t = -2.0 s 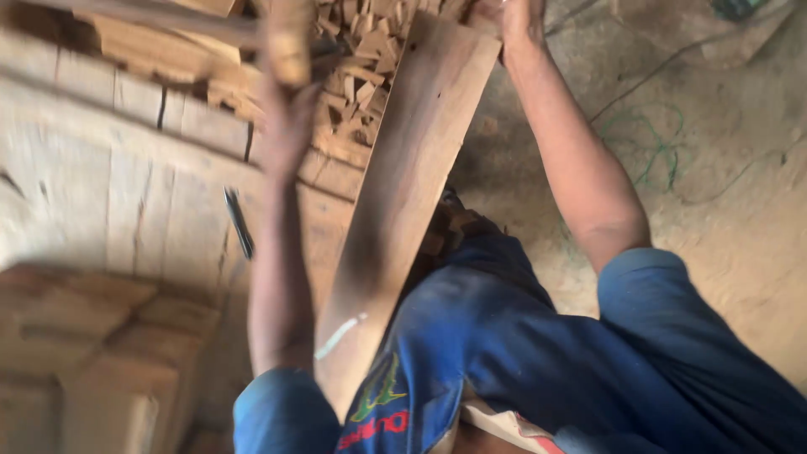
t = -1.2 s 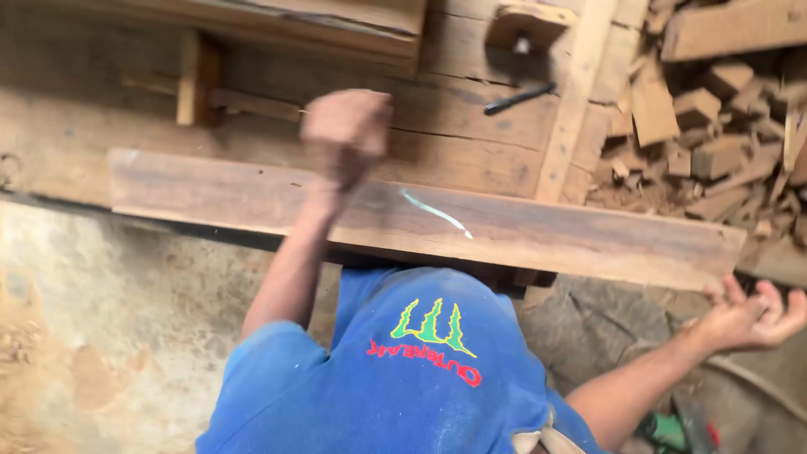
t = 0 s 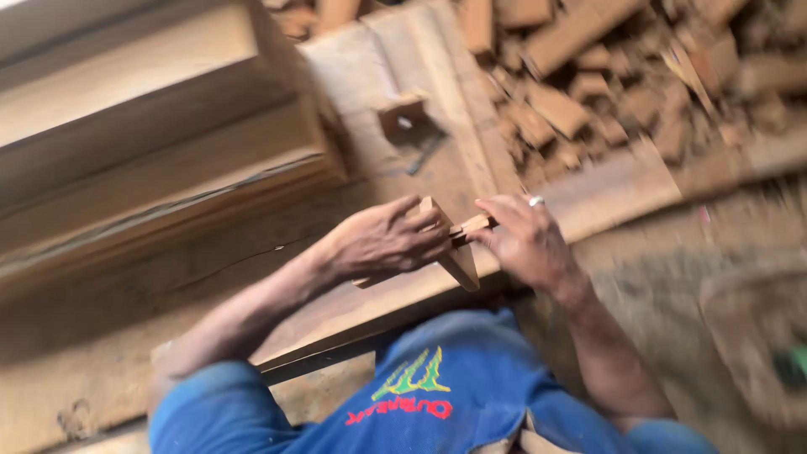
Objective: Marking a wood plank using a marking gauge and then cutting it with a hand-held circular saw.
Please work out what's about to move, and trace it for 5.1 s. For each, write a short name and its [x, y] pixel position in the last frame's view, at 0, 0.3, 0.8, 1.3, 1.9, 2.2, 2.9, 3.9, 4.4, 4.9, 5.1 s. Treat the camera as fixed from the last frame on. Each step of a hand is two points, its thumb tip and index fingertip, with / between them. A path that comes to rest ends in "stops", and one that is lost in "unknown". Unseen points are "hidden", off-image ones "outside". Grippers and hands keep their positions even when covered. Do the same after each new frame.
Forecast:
long wooden plank: [416, 285] [416, 285] [416, 285] [416, 285] [416, 285] [416, 285] [416, 285] [413, 293] [391, 284] [373, 265] [353, 262]
wooden marking gauge with wedged stem: [448, 242] [534, 223] [586, 156] [579, 171] [618, 169] [650, 166] [645, 181] [391, 142] [389, 149] [401, 126] [384, 121]
left hand: [415, 244]/[446, 226] [504, 213]/[547, 214] [572, 184]/[568, 105] [568, 204]/[589, 156] [614, 200]/[635, 145] [622, 190]/[651, 151] [613, 183]/[645, 166] [390, 163]/[394, 130] [324, 267]/[315, 254] [335, 265]/[325, 251] [339, 258]/[335, 259]
right hand: [470, 242]/[477, 202] [548, 250]/[553, 233] [579, 199]/[604, 185] [589, 221]/[606, 213] [633, 222]/[646, 215] [667, 217]/[682, 207] [666, 230]/[677, 219] [662, 157]/[655, 182] [479, 128]/[476, 107] [402, 144]/[383, 115] [390, 140]/[383, 107]

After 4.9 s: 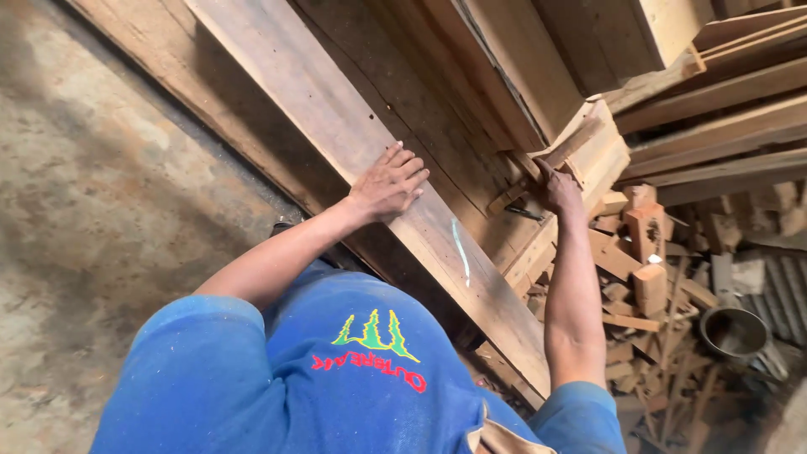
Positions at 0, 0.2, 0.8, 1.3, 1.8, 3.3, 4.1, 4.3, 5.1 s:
long wooden plank: [385, 202] [370, 178] [362, 189] [360, 163] [349, 160] [352, 161] [351, 158] [342, 161] [389, 224]
wooden marking gauge with wedged stem: [533, 177] [555, 175] [344, 69] [243, 50] [241, 8] [241, 8] outside [272, 85] [512, 231]
left hand: [420, 193]/[422, 173] [425, 192]/[413, 184] [417, 216]/[407, 214] [417, 215]/[406, 220] [419, 222]/[405, 223] [415, 218]/[406, 219] [417, 218]/[405, 219] [410, 222]/[399, 221] [417, 209]/[416, 203]
right hand: [520, 186]/[535, 156] [544, 188]/[566, 169] [335, 87]/[344, 50] [263, 95]/[256, 30] [258, 49]/outside [233, 22]/outside [236, 11]/outside [284, 94]/[272, 38] [521, 215]/[523, 229]

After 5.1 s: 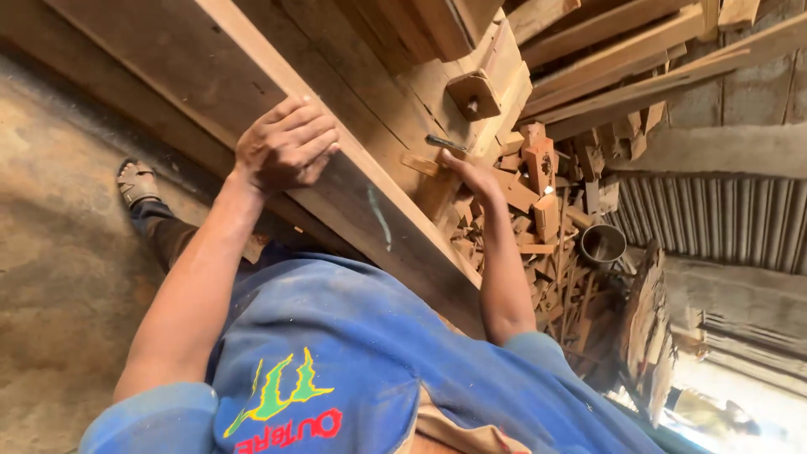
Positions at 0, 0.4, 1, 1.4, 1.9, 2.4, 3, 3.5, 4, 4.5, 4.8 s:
long wooden plank: [303, 164] [322, 152] [244, 97] [238, 77] [221, 57] [229, 63] [226, 54] [221, 118] [234, 134] [240, 152] [276, 163]
wooden marking gauge with thin stem: [473, 96] [473, 96] outside outside outside outside outside [553, 37] [475, 106] [473, 114] [473, 114]
left hand: [337, 141]/[334, 133] [341, 144]/[339, 138] [339, 141]/[330, 139] [339, 138]/[324, 143] [332, 142]/[318, 147] [332, 140]/[320, 144] [334, 145]/[321, 150] [293, 189]/[294, 164] [257, 169]/[293, 144] [230, 134]/[270, 119] [229, 119]/[271, 101]
right hand: [447, 152]/[449, 169] [495, 121]/[507, 100] [389, 22]/outside outside outside outside outside [526, 58]/[550, 8] [477, 126]/[480, 97] [412, 307]/[422, 269] [419, 300]/[432, 264]

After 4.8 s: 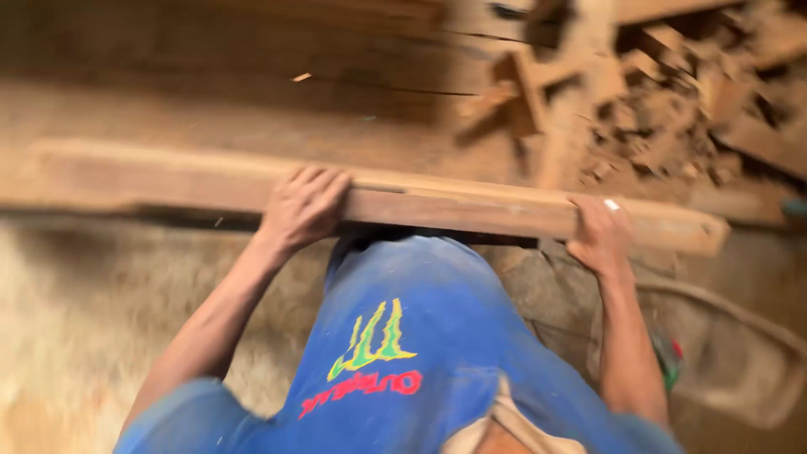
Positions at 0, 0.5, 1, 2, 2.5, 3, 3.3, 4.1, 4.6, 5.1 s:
long wooden plank: [378, 202] [386, 222] [424, 186] hidden hidden hidden [502, 186] [439, 184] [436, 184] [432, 185]
green hand-held circular saw: [666, 359] [666, 359] [666, 359] [666, 359] [674, 360] [679, 340] [692, 345] [680, 270] [640, 261] [634, 251]
left hand: [329, 205]/[344, 177] [346, 244]/[352, 232] [327, 199]/[348, 150] unknown
right hand: [571, 239]/[571, 200] [562, 256]/[575, 242] [552, 206]/[551, 170] [569, 376]/[555, 363] [618, 362]/[616, 352] [637, 324]/[637, 327] [641, 339]/[645, 334] [625, 304]/[669, 308] [621, 297]/[654, 304] [625, 290]/[656, 297]

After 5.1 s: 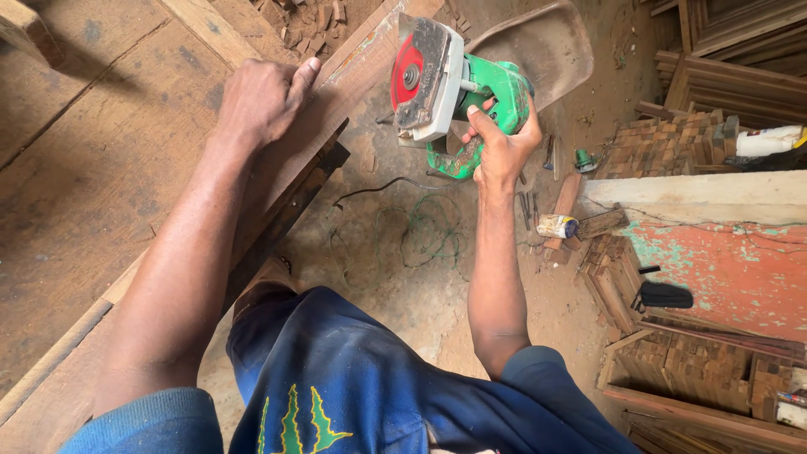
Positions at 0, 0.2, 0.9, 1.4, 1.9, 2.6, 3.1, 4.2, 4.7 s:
green hand-held circular saw: [456, 96] [455, 89] [452, 58] [448, 7] [480, 8] [456, 56] outside outside [492, 23]
left hand: [315, 63]/[292, 98] [316, 60]/[293, 101] [319, 64]/[293, 102] [316, 66]/[294, 102] [312, 65]/[281, 108] [313, 64]/[280, 111] [314, 71]/[284, 113] [312, 70]/[275, 117] [312, 74]/[277, 115]
right hand: [474, 109]/[496, 90] [473, 103]/[495, 83] [472, 68]/[492, 48] [469, 13]/outside [504, 28]/[527, 6] [480, 70]/[499, 54] outside outside [515, 39]/[540, 12]

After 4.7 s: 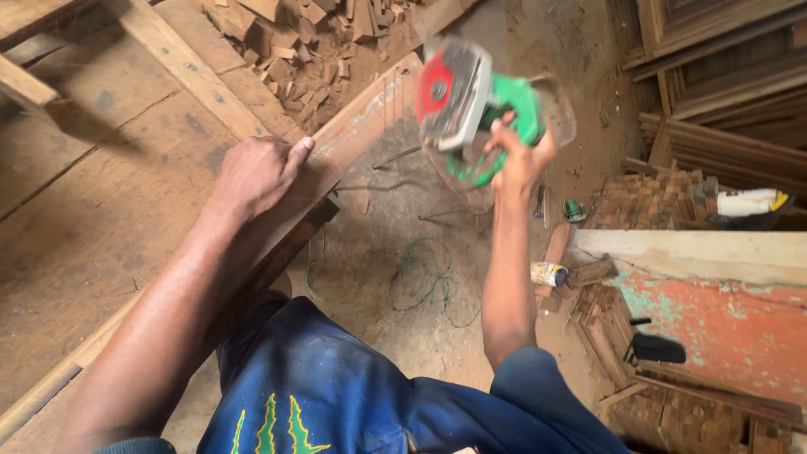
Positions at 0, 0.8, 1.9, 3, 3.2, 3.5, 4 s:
long wooden plank: [240, 252] [242, 249] [239, 248] outside outside outside outside
green hand-held circular saw: [477, 107] [468, 63] [473, 77] [408, 351] outside outside outside
left hand: [309, 142]/[273, 175] [310, 141]/[284, 173] [307, 138]/[277, 172] outside outside outside outside
right hand: [497, 121]/[520, 100] [486, 71]/[502, 59] [491, 86]/[511, 72] [447, 355]/[449, 331] outside outside outside

